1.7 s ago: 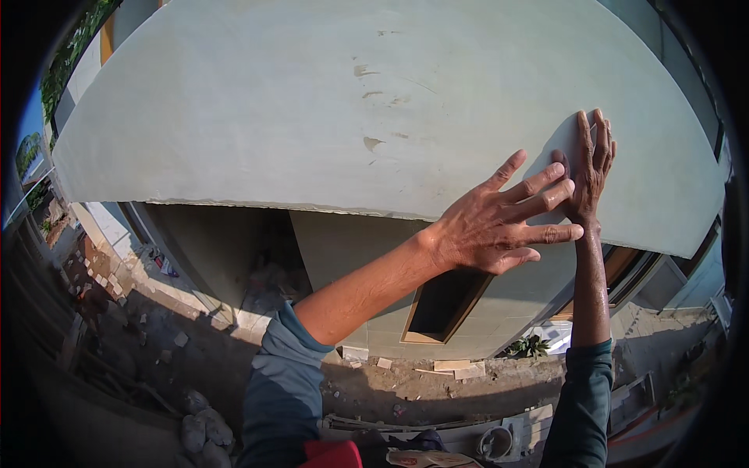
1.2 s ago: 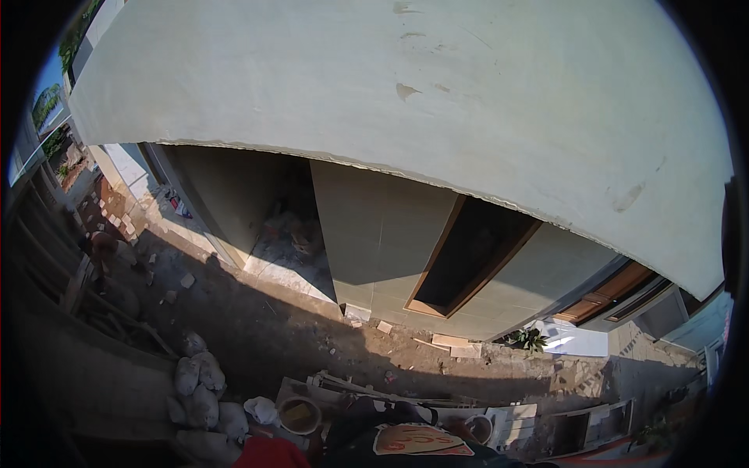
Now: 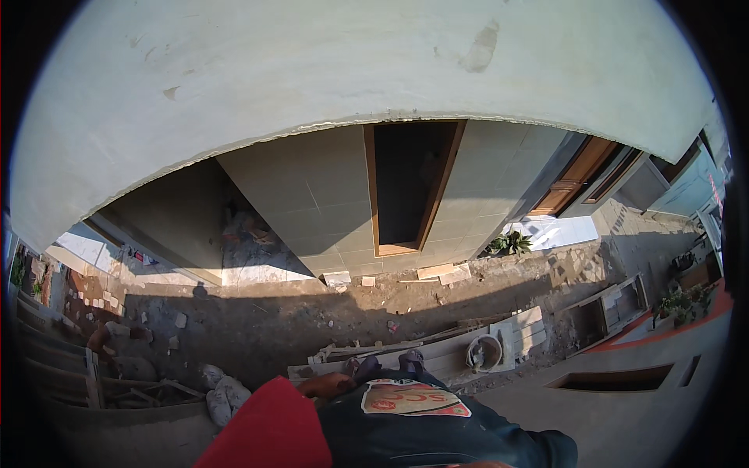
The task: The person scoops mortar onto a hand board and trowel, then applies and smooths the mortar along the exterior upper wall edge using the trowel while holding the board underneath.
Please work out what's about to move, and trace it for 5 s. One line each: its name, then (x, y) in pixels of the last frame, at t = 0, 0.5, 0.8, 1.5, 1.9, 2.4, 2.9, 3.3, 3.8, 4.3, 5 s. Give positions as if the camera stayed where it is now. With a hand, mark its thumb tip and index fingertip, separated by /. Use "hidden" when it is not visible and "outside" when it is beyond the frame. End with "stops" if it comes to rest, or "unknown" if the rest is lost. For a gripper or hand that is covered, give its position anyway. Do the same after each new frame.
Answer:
pointed steel trowel with wooden handle: hidden hidden hidden hidden hidden hidden hidden hidden (476, 364) (480, 366) (488, 379)
left hand: (350, 387)/(354, 384) (335, 389)/(341, 386) (331, 389)/(339, 386) (351, 343)/(350, 337) (366, 374)/(358, 364) (387, 389)/(368, 388) (357, 404)/(349, 406) (309, 406)/(305, 405) (290, 426)/(279, 424) (406, 368)/(409, 361) (473, 358)/(476, 355)
right hand: (459, 407)/(458, 401) (459, 406)/(457, 402) (465, 407)/(466, 399) (464, 369)/(462, 368) (434, 351)/(431, 354) (417, 384)/(419, 375) (454, 397)/(462, 377) (423, 378)/(424, 373) (472, 376)/(478, 375) (477, 373)/(482, 380) (474, 395)/(477, 397)

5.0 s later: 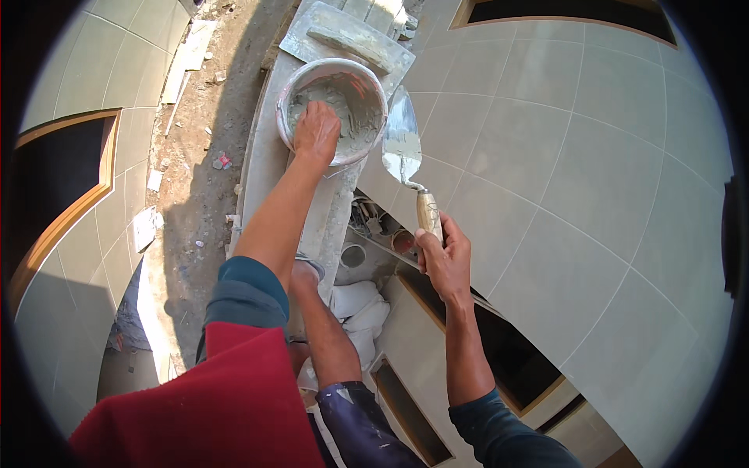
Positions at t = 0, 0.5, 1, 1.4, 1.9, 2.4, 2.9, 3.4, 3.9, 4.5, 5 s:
pointed steel trowel with wooden handle: (410, 164) (481, 296) hidden hidden hidden hidden hidden hidden hidden hidden hidden
small wooden hand board: hidden (323, 213) hidden hidden hidden hidden hidden hidden hidden hidden outside
left hand: (328, 124)/(328, 113) (268, 288)/(212, 227) unknown
right hand: (422, 233)/(427, 214) (456, 362)/(453, 338) unknown

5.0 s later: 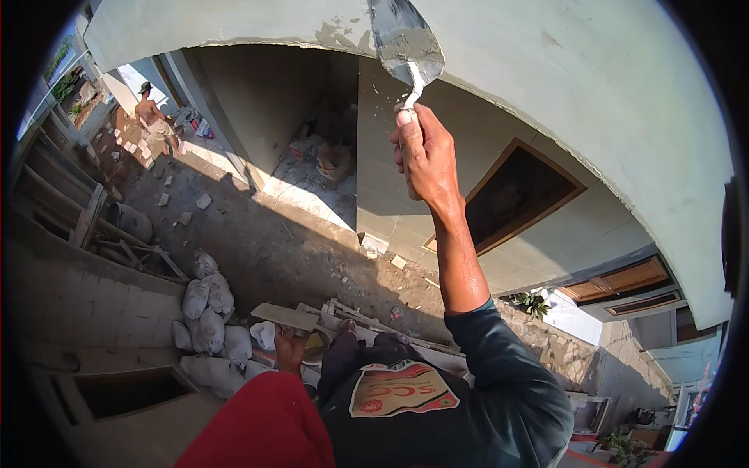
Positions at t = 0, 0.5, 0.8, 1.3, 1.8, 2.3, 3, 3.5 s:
pointed steel trowel with wooden handle: (410, 58) (365, 78) (380, 83) (316, 55) (314, 58) (302, 76) (227, 27) (216, 35)
small wooden hand board: (286, 317) (286, 372) (299, 383) (276, 320) (283, 325) (287, 340) (274, 307) (275, 322)
left hand: (292, 324)/(281, 309) (294, 381)/(284, 366) (306, 392)/(294, 377) (283, 334)/(276, 316) (287, 337)/(281, 318) (291, 348)/(285, 334) (279, 320)/(272, 304) (279, 335)/(275, 317)
right hand: (409, 122)/(402, 123) (362, 126)/(356, 131) (362, 135)/(355, 132) (299, 103)/(296, 102) (299, 104)/(295, 104) (290, 116)/(288, 115) (223, 67)/(224, 79) (209, 70)/(214, 82)

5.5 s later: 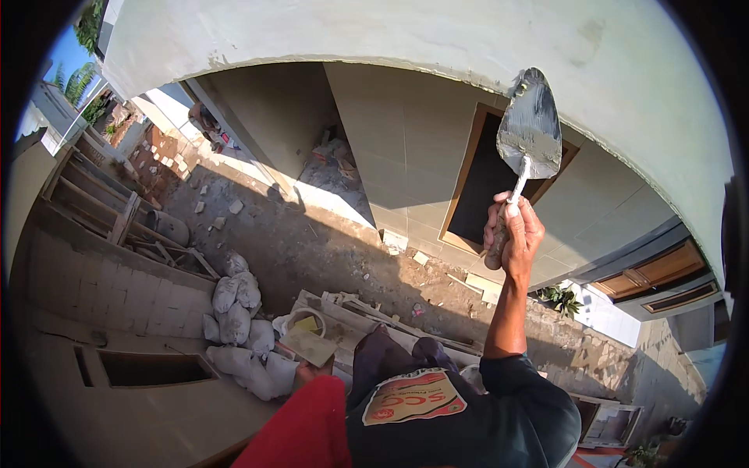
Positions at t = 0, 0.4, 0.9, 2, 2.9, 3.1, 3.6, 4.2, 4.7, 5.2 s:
pointed steel trowel with wooden handle: (527, 143) (430, 77) (375, 79) (561, 157) (664, 228) (607, 153) (642, 213) (699, 243) (704, 276) (722, 237)
small wooden hand board: (308, 346) (328, 345) (334, 334) (330, 337) hidden hidden (355, 342) hidden hidden (331, 324)
left hand: (302, 345)/(307, 331) (323, 348)/(328, 333) (326, 342)/(332, 326) (323, 341)/(329, 328) (333, 324)/(346, 322) (332, 324)/(345, 321) (339, 338)/(352, 332) (345, 324)/(351, 316) (329, 317)/(335, 312) (335, 325)/(338, 316)
right hand: (506, 196)/(492, 188) (427, 150)/(417, 156) (377, 134)/(380, 148) (549, 211)/(535, 208) (650, 272)/(635, 262) (598, 212)/(580, 212) (627, 266)/(614, 257) (685, 287)/(672, 277) (694, 310)/(683, 304) (715, 275)/(700, 265)

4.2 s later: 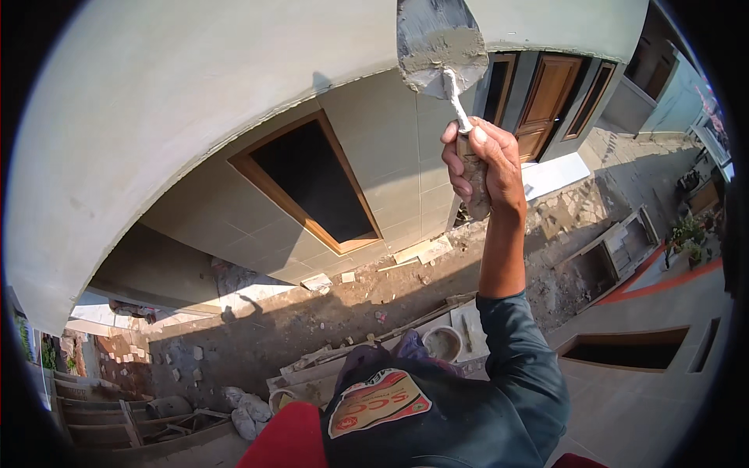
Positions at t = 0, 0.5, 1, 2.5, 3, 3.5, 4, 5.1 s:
pointed steel trowel with wooden handle: (446, 61) (537, 74) (454, 10) (313, 105) (239, 242) (330, 330) (317, 392) (310, 377)
small wooden hand board: hidden hidden (292, 392) (332, 404) (321, 403) (326, 416) (337, 377) (325, 377)
left hand: (299, 385)/(301, 376) (285, 389)/(289, 382) (294, 391)/(294, 383) (321, 408)/(321, 399) (319, 412)/(317, 401) (326, 421)/(322, 414) (339, 383)/(336, 376) (326, 382)/(328, 376)
right hand: (479, 124)/(451, 135) (564, 118)/(544, 126) (505, 59)/(473, 78) (335, 167)/(324, 177) (260, 296)/(262, 288) (330, 344)/(332, 334) (308, 393)/(310, 387) (321, 394)/(318, 394)

